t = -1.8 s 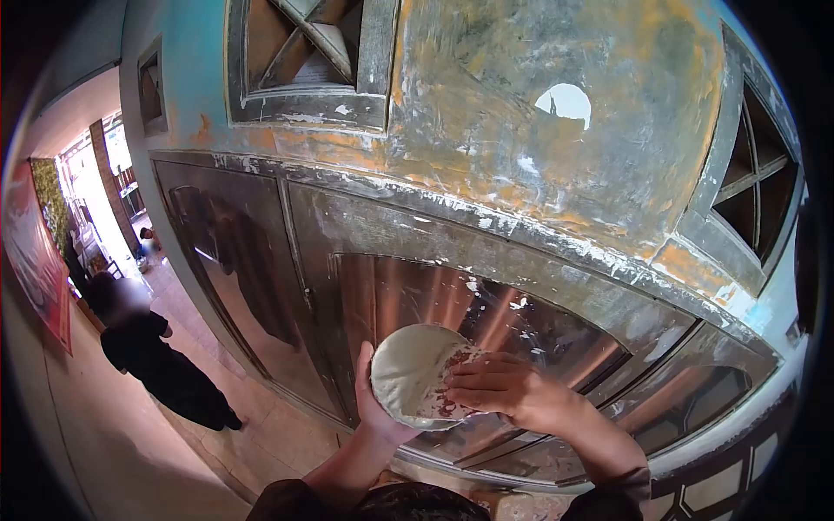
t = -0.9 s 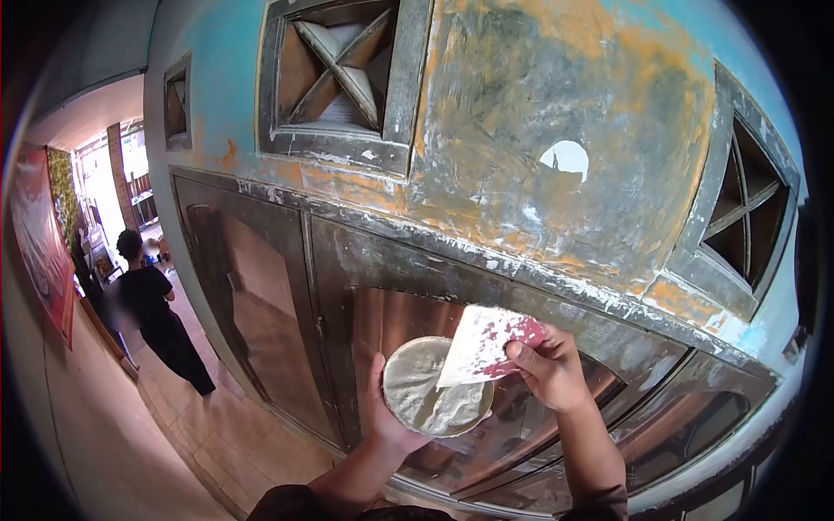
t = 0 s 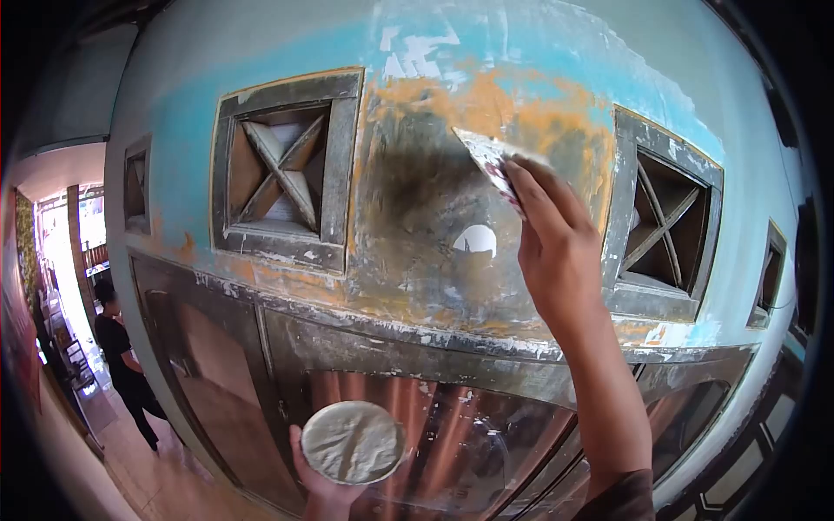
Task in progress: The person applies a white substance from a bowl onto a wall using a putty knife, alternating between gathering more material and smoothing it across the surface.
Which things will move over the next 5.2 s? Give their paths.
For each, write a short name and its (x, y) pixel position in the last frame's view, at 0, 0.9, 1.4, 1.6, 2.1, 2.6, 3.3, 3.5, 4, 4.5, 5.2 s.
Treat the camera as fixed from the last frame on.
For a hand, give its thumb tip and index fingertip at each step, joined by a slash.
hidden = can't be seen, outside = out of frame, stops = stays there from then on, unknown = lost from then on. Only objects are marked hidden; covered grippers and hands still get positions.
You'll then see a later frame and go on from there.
round bowl of white putty: (353, 443) (334, 430) (341, 435) (345, 439) (364, 441) (364, 443) (352, 448) (351, 449) (348, 438) (341, 441) (340, 450)
red plastic putty knife: (498, 167) (538, 257) (539, 267) (532, 313) (525, 314) (543, 257) (541, 327) (567, 277) (562, 134) (570, 119) (576, 136)
left hand: (292, 427)/(347, 409) (284, 414)/(329, 402) (290, 419)/(331, 408) (291, 424)/(338, 411) (310, 422)/(363, 411) (308, 424)/(361, 414) (295, 434)/(342, 420) (296, 434)/(348, 420) (292, 431)/(329, 415) (283, 431)/(328, 414) (285, 439)/(327, 421)
right hand: (520, 199)/(520, 165) (539, 300)/(522, 255) (537, 311)/(522, 267) (526, 357)/(515, 317) (516, 360)/(507, 316) (539, 299)/(524, 261) (543, 365)/(529, 325) (577, 327)/(564, 280) (572, 172)/(551, 135) (591, 156)/(566, 114) (598, 182)/(570, 137)

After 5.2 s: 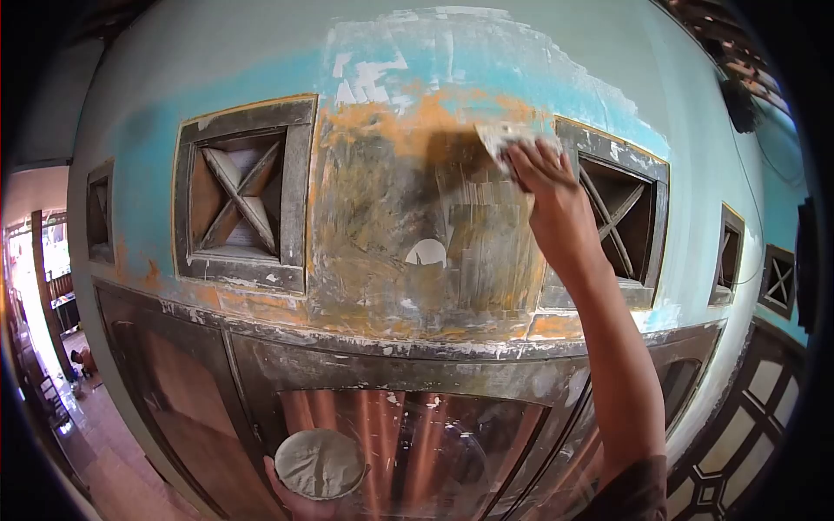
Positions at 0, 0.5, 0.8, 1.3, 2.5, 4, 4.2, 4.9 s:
round bowl of white putty: (321, 465) (317, 463) (325, 466) (312, 462) (276, 447) (286, 456) (290, 455) (295, 461)
red plastic putty knife: (516, 150) (501, 239) (528, 213) (380, 183) (451, 113) (437, 126) (380, 185) (488, 135)
left hand: (266, 459)/(304, 438) (261, 459)/(305, 440) (270, 459)/(308, 438) (256, 459)/(292, 439) (224, 440)/(261, 420) (236, 448)/(273, 430) (237, 449)/(272, 431) (242, 457)/(278, 437)
right hand: (538, 190)/(510, 151) (517, 279)/(488, 245) (549, 221)/(546, 211) (384, 168)/(401, 159) (452, 105)/(464, 96) (444, 117)/(453, 107) (391, 166)/(398, 154) (499, 117)/(509, 114)

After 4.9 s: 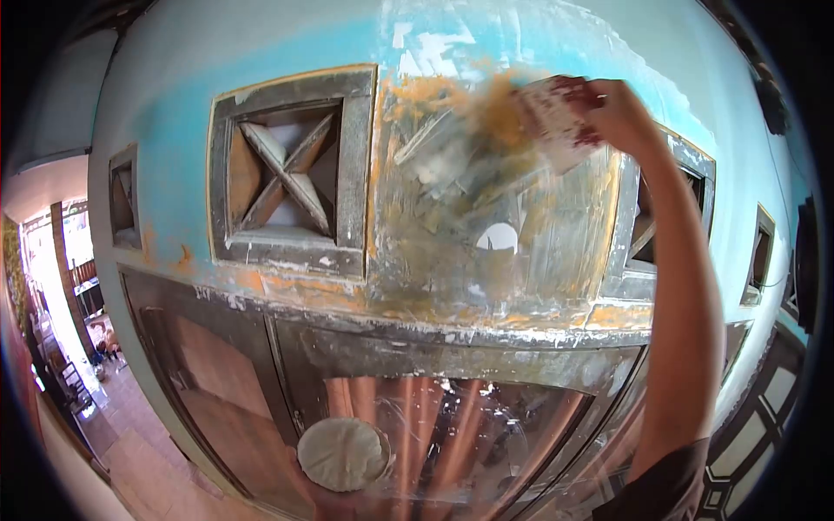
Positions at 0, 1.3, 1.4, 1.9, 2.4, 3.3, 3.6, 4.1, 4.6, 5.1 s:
round bowl of white putty: (344, 453) (493, 469) (497, 470) (503, 470) (500, 467) (455, 451) (379, 444) (348, 435) (358, 427) (359, 426)
red plastic putty knife: (559, 120) (514, 446) (516, 446) (522, 442) (513, 449) (529, 365) (462, 267) (419, 235) (416, 253) (426, 252)
left hand: (287, 451)/(327, 429) (442, 457)/(483, 436) (448, 457)/(488, 437) (455, 457)/(496, 437) (450, 456)/(490, 433) (396, 447)/(445, 422) (318, 441)/(370, 412) (287, 435)/(325, 407) (298, 421)/(339, 399) (303, 417)/(346, 399)
right hand: (572, 102)/(579, 100) (523, 427)/(516, 420) (525, 426)/(517, 420) (527, 424)/(517, 416) (516, 433)/(506, 425) (546, 352)/(545, 347) (482, 249)/(484, 245) (445, 209)/(442, 203) (429, 234)/(437, 227) (451, 223)/(447, 223)

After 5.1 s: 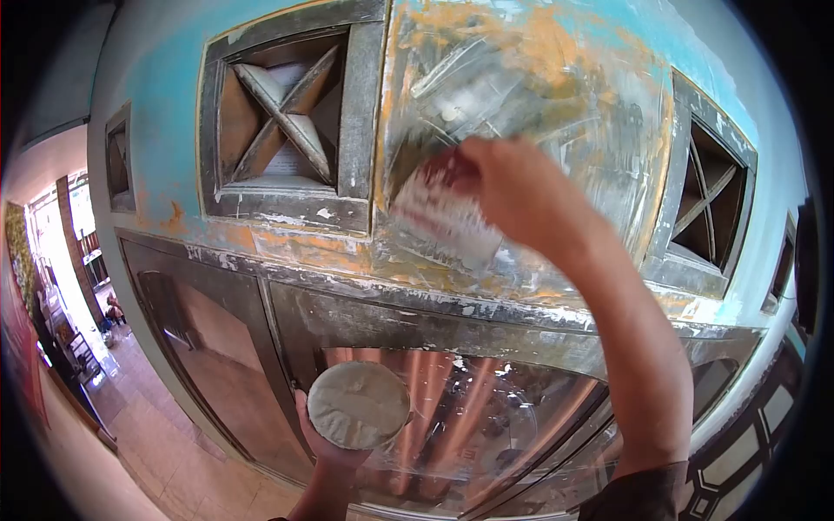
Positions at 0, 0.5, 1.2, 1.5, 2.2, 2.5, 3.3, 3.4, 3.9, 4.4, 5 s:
round bowl of white putty: (358, 405) (365, 408) (372, 414) (375, 416) (367, 416) (376, 420) (386, 429) (394, 431) (437, 438) (516, 461) (547, 468)
red plastic putty knife: (447, 206) (485, 215) (603, 127) (493, 240) (583, 104) (462, 241) (633, 149) (586, 194) (691, 217) (579, 444) (578, 447)
right hand: (480, 171)/(475, 172) (518, 185)/(514, 180) (621, 115)/(625, 104) (528, 215)/(521, 210) (599, 87)/(599, 85) (501, 205)/(504, 199) (646, 138)/(649, 129) (612, 183)/(611, 176) (718, 217)/(708, 205) (594, 423)/(586, 410) (585, 425)/(575, 418)

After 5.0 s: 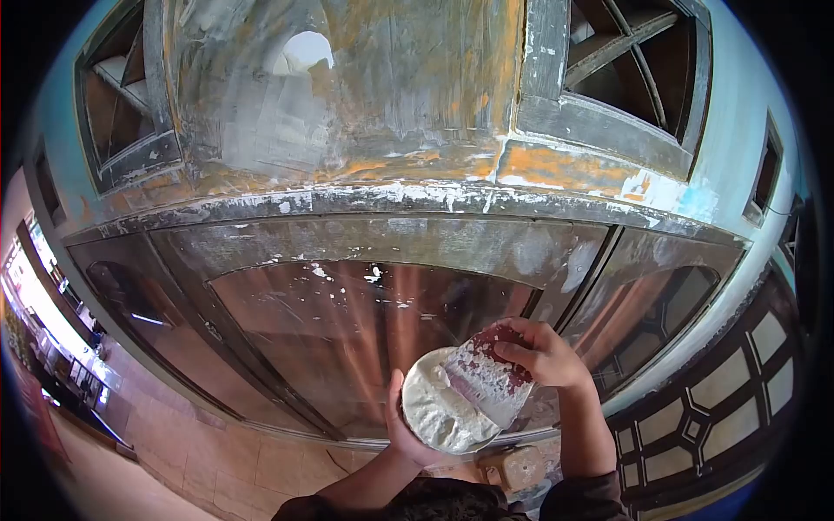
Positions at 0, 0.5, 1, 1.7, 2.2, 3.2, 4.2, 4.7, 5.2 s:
round bowl of white putty: (453, 401) (425, 372) (372, 333) (371, 341) (349, 359) (348, 364) (280, 364) (294, 371) (289, 373)
red plastic putty knife: (490, 375) (489, 338) (425, 192) outside (372, 31) (394, 34) (393, 2) outside outside
left hand: (392, 373)/(448, 358) (356, 347)/(416, 324) (297, 314)/(365, 282) (304, 317)/(365, 293) (286, 338)/(344, 316) (289, 347)/(341, 329) (226, 366)/(263, 338) (235, 361)/(276, 340) (234, 362)/(273, 341)
right hand: (495, 346)/(484, 336) (498, 304)/(484, 285) (443, 131)/(434, 120) outside (364, 84)/(351, 27) (402, 99)/(383, 43) (405, 65)/(374, 11) (401, 22)/outside outside

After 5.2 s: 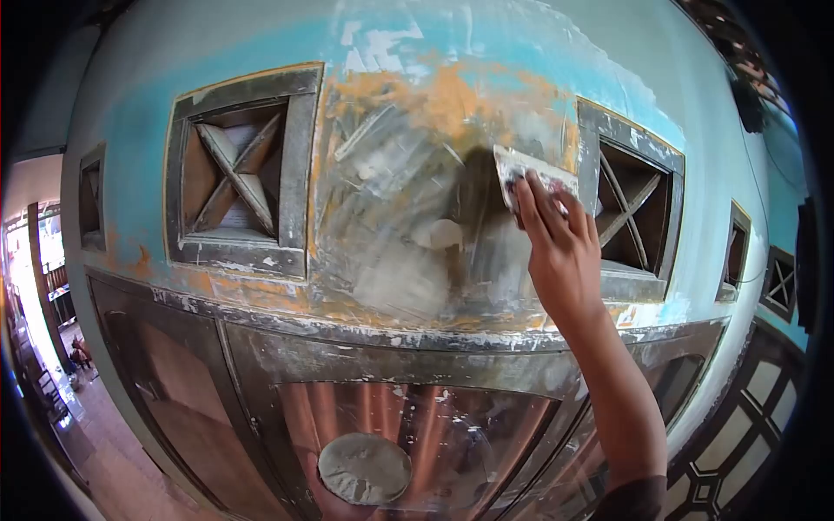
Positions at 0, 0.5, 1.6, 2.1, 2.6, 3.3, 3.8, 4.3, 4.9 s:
round bowl of white putty: (365, 469) (361, 466) (360, 472) (392, 470) (406, 476) (415, 470) (419, 476) (426, 480) (407, 472)
red plastic putty knife: (533, 185) (522, 206) (518, 274) (522, 290) (528, 317) (531, 264) (516, 333) (546, 306) (512, 269)
left hand: (309, 457)/(349, 443) (302, 454)/(349, 438) (302, 463)/(347, 446) (334, 465)/(375, 445) (352, 471)/(391, 450) (365, 465)/(398, 446) (367, 471)/(408, 450) (371, 475)/(414, 454) (356, 472)/(391, 451)
right hand: (539, 225)/(525, 180) (537, 254)/(524, 209) (525, 326)/(507, 286) (525, 345)/(507, 314) (531, 364)/(521, 330) (525, 312)/(521, 277) (508, 380)/(503, 348) (569, 300)/(574, 294) (531, 246)/(536, 242)

